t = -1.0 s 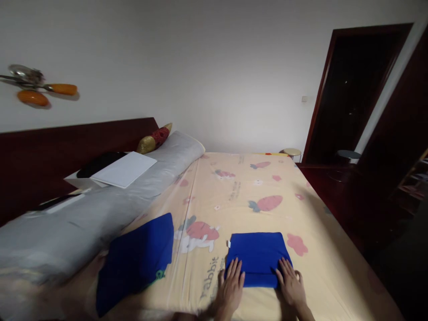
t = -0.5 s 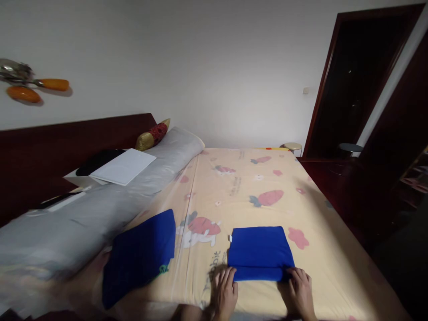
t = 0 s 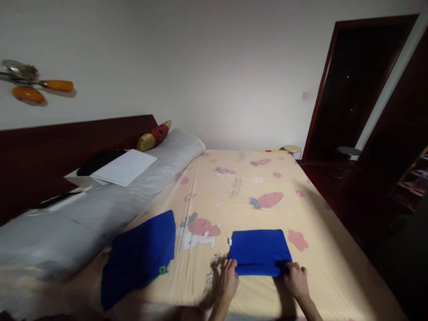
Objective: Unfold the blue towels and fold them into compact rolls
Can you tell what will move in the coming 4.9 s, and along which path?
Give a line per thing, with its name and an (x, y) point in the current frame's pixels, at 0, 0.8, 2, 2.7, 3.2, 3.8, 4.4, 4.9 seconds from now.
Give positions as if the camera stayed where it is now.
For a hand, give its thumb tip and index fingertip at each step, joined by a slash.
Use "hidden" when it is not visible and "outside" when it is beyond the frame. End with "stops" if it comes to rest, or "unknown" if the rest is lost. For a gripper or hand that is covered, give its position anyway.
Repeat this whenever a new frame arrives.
left hand: (230, 274)/(238, 265) (241, 275)/(243, 261) (242, 274)/(245, 262) (237, 272)/(240, 261) (251, 266)/(254, 258) (255, 262)/(257, 250) (236, 273)/(241, 260) (236, 269)/(242, 259)
right hand: (290, 275)/(284, 270) (287, 273)/(286, 263) (276, 271)/(272, 262) (277, 268)/(273, 260) (262, 268)/(260, 259) (264, 262)/(262, 253) (285, 268)/(282, 259) (278, 273)/(275, 264)

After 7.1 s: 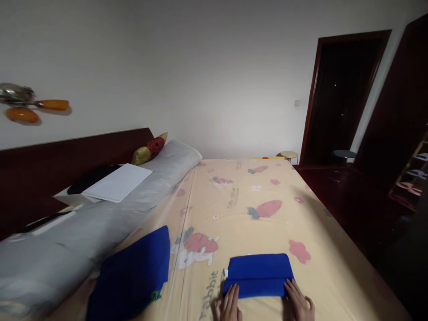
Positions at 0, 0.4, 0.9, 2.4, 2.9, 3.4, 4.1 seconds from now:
right hand: (290, 302)/(283, 284) (286, 280)/(281, 272) (266, 280)/(262, 268) (274, 278)/(266, 261) (265, 282)/(258, 262) (262, 283)/(258, 261) (271, 280)/(269, 261)

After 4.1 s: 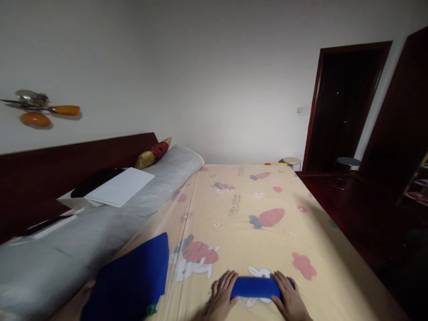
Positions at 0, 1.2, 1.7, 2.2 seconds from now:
blue towel: (256, 287) (268, 309) (270, 316) (266, 296)
right hand: (275, 297)/(272, 275) (259, 299)/(264, 280) (255, 316)/(266, 290) (252, 316)/(262, 286)

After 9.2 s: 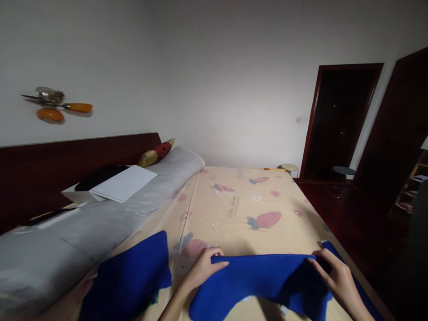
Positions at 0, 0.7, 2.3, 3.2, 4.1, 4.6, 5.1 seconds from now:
blue towel: (264, 279) (255, 277) (253, 300) (250, 223) (256, 280) (255, 283) (257, 285)
left hand: (227, 261)/(224, 259) (190, 232)/(189, 230) (163, 272)/(164, 266) (183, 215)/(185, 215) (169, 314)/(176, 312) (164, 315)/(173, 314) outside/(170, 320)
right hand: (309, 261)/(312, 259) (318, 287)/(321, 287) (356, 286)/(356, 290) (330, 215)/(327, 214) outside outside outside

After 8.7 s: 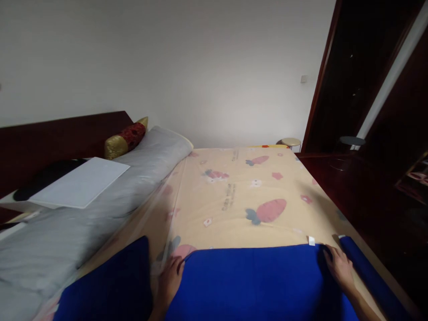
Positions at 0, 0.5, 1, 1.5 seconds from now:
left hand: (182, 262)/(184, 258) (185, 255)/(188, 255) (241, 262)/(246, 246) (214, 263)/(212, 248)
right hand: (325, 253)/(325, 246) (326, 244)/(324, 244) (264, 263)/(257, 249) (294, 268)/(290, 251)

